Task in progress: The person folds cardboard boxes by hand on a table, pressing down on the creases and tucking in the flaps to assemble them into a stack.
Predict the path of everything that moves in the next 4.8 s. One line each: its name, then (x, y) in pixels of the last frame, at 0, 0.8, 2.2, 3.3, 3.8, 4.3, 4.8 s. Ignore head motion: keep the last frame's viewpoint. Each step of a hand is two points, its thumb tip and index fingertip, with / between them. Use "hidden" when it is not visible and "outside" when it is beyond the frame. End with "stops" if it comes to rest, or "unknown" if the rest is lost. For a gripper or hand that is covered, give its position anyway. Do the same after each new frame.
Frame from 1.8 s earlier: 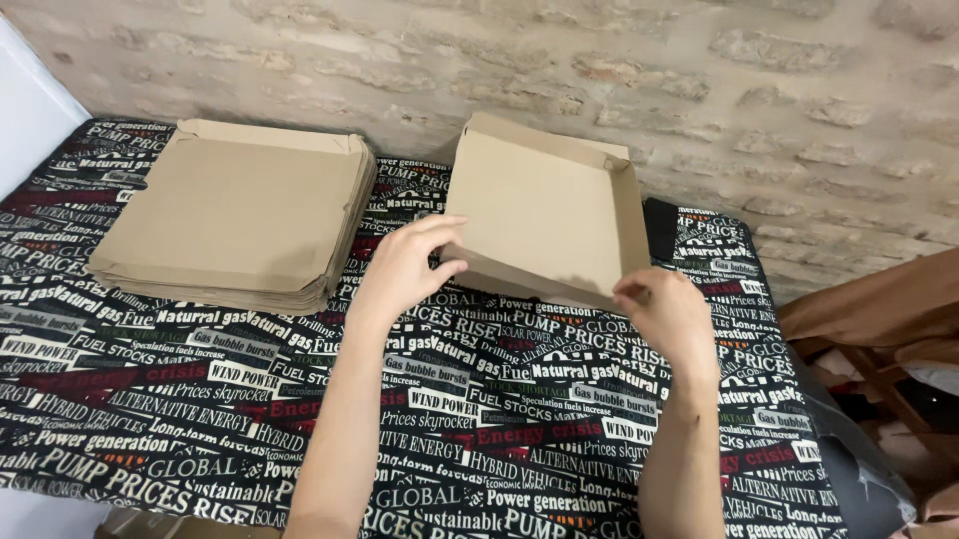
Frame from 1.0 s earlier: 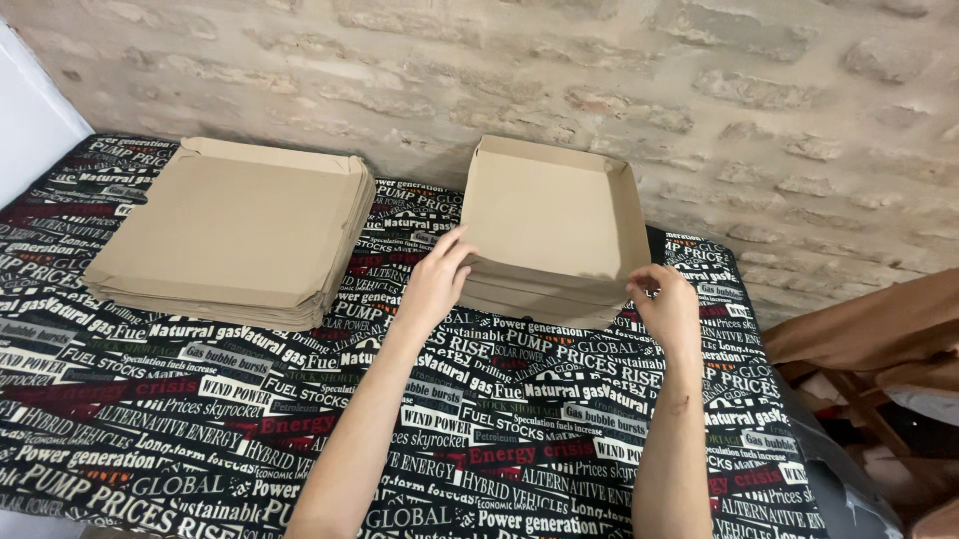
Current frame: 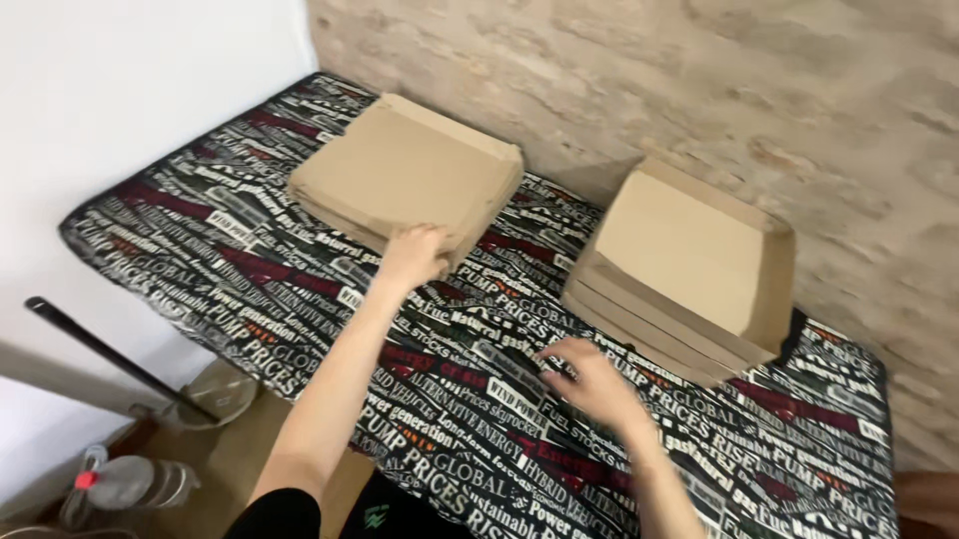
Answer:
foldable brown cardboard box lid: (408, 172) (408, 172) (415, 174) (418, 162) (450, 294) (668, 454) (708, 426)
left hand: (446, 262)/(459, 240) (446, 251)/(450, 253) (452, 252)/(451, 249) (414, 190)/(420, 196) (388, 247)/(418, 248) (642, 416)/(652, 384) (639, 350)/(640, 354)
right hand: (552, 375)/(541, 352) (509, 377)/(509, 361) (509, 379)/(508, 362) (508, 378)/(508, 361) (559, 367)/(561, 346) (687, 466)/(677, 438) (704, 403)/(698, 399)

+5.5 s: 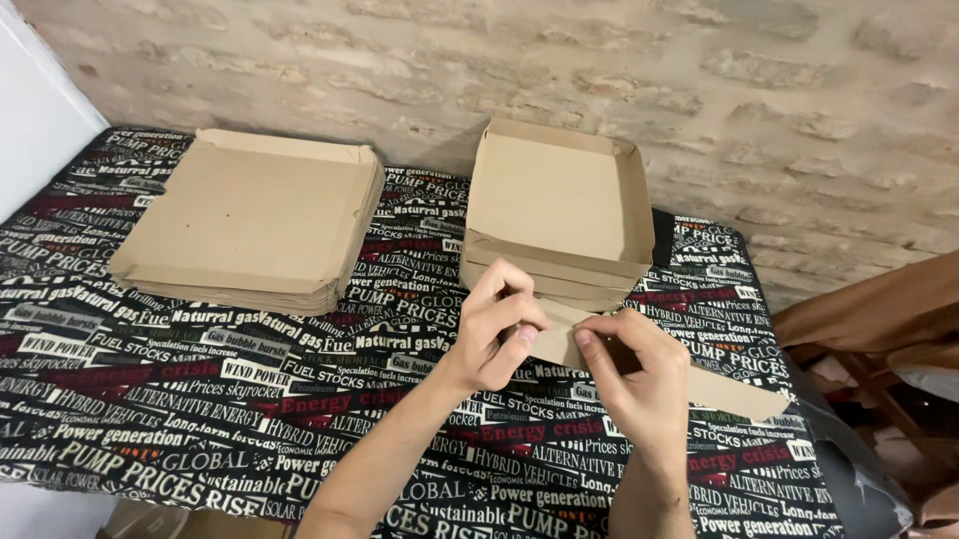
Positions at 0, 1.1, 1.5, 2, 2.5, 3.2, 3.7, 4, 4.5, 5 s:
foldable brown cardboard box lid: (566, 338) (548, 326) (516, 273) (576, 322) (556, 343) (548, 351) (546, 345) (549, 309) (554, 308) (562, 360)
left hand: (527, 325)/(543, 326) (482, 334)/(474, 297) (374, 239)/(365, 212) (501, 289)/(503, 251) (500, 323)/(490, 320) (487, 343)/(500, 334) (527, 345)/(516, 323) (426, 268)/(417, 271) (456, 243)/(456, 248) (521, 336)/(504, 328)
right hand: (583, 332)/(575, 336) (590, 351)/(608, 322) (672, 291)/(685, 245) (656, 337)/(675, 319) (590, 353)/(593, 329) (569, 364)/(569, 336) (555, 351)/(557, 325) (648, 338)/(695, 311) (663, 319)/(706, 289) (590, 359)/(608, 339)

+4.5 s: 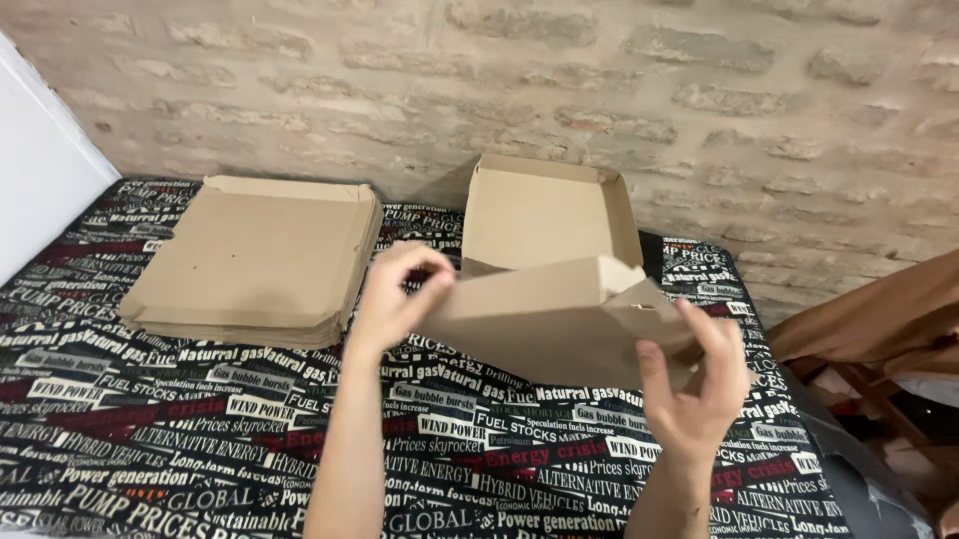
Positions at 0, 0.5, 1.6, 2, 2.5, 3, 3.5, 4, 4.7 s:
foldable brown cardboard box lid: (547, 329) (556, 378) (543, 356) (544, 348) (538, 363) (529, 311) (550, 364) (547, 358) (542, 353)
left hand: (451, 272)/(452, 276) (515, 356)/(499, 349) (494, 364)/(491, 352) (488, 367)/(497, 364) (516, 369)/(500, 344) (376, 263)/(381, 263) (525, 348)/(527, 316) (505, 316)/(508, 319) (503, 314)/(492, 320)
right hand: (651, 335)/(689, 304) (584, 377)/(598, 355) (556, 384)/(561, 360) (550, 387)/(551, 363) (542, 384)/(553, 353) (637, 350)/(683, 298) (566, 364)/(582, 319) (559, 360)/(572, 328) (552, 361)/(565, 328)

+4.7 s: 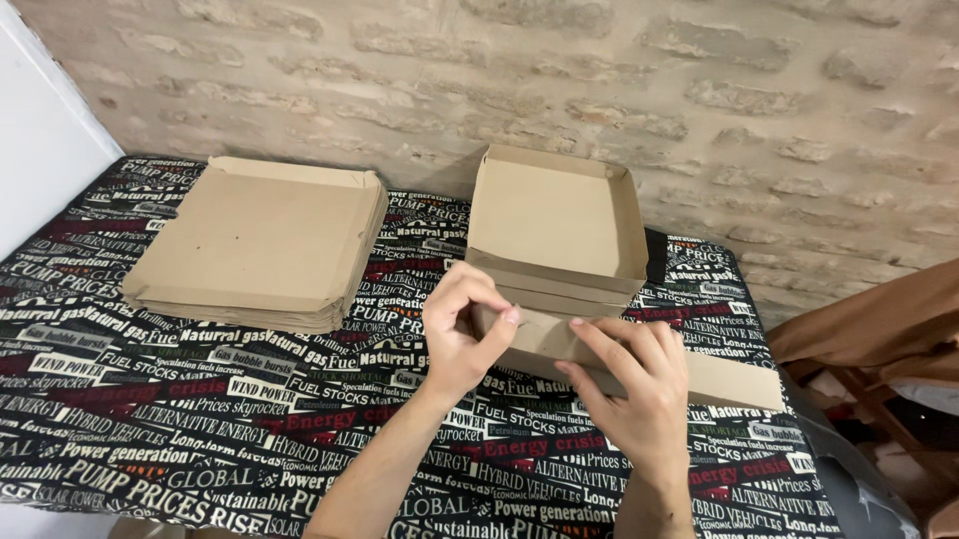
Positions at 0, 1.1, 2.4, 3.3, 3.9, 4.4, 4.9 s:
foldable brown cardboard box lid: (551, 347) (559, 345) (559, 206) (572, 201) (580, 183) (581, 195) (581, 194)
left hand: (513, 306)/(502, 312) (527, 373)/(505, 326) (500, 241)/(456, 179) (505, 192)/(483, 171) (499, 121)/(489, 149) (525, 226)/(501, 162) (520, 235)/(512, 186)
right hand: (560, 356)/(575, 323) (571, 366)/(590, 337) (704, 260)/(696, 238) (681, 235)/(661, 239) (699, 241)/(679, 226) stops

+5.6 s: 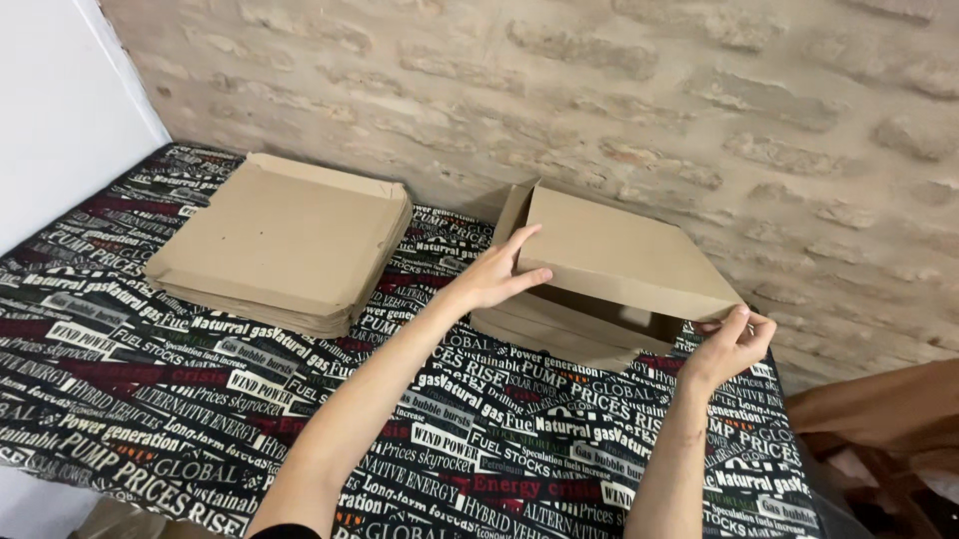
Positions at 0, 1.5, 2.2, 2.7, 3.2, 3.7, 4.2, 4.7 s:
foldable brown cardboard box lid: (622, 252) (641, 262) (589, 247) (586, 238) stops
left hand: (556, 276)/(543, 228) (583, 294)/(575, 243) (528, 277)/(520, 228) (518, 277)/(508, 238) (512, 265)/(505, 223) (508, 261)/(498, 219) (516, 252)/(510, 220) (510, 270)/(506, 243)
right hand: (746, 306)/(738, 311) (774, 332)/(791, 350) (698, 310)/(698, 308) (684, 307)/(686, 303) (665, 307)/(671, 294) (656, 307)/(670, 297) (667, 301)/(694, 280) (656, 312)/(670, 288)

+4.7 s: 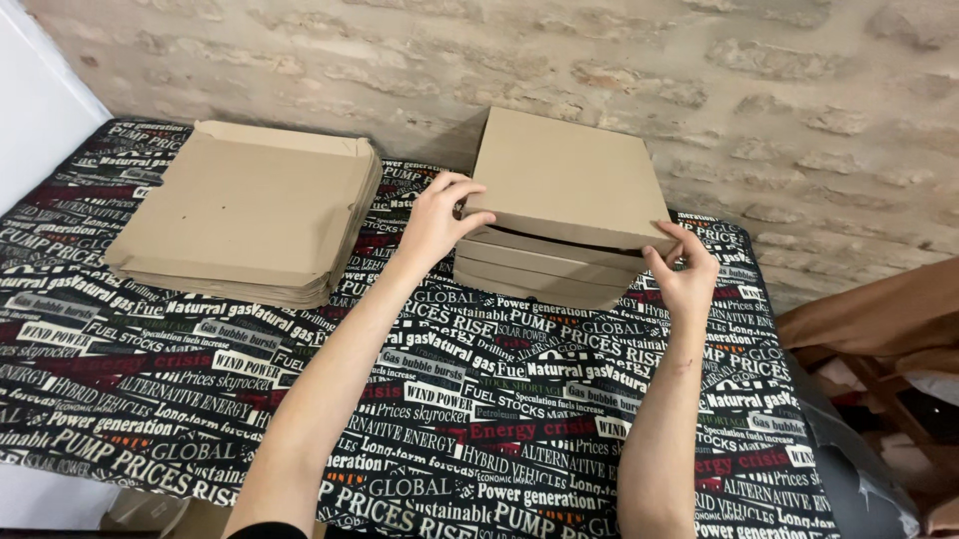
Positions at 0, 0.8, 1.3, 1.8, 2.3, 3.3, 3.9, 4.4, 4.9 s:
foldable brown cardboard box lid: (569, 175) (581, 156) (598, 141) (593, 142) (587, 161) (571, 195) (560, 189) (557, 192) (552, 193)
left hand: (493, 221)/(486, 192) (508, 219)/(492, 179) (477, 153)/(507, 123) (465, 142)/(499, 107) (458, 177)/(494, 147) (469, 266)/(496, 233) (454, 263)/(477, 227) (456, 270)/(482, 240) (465, 276)/(485, 239)
right hand: (649, 249)/(662, 222) (681, 243)/(695, 213) (699, 203)/(719, 176) (702, 183)/(718, 152) (693, 209)/(710, 174) (649, 287)/(681, 242) (640, 266)/(650, 254) (652, 267)/(653, 256) (662, 246)/(647, 256)

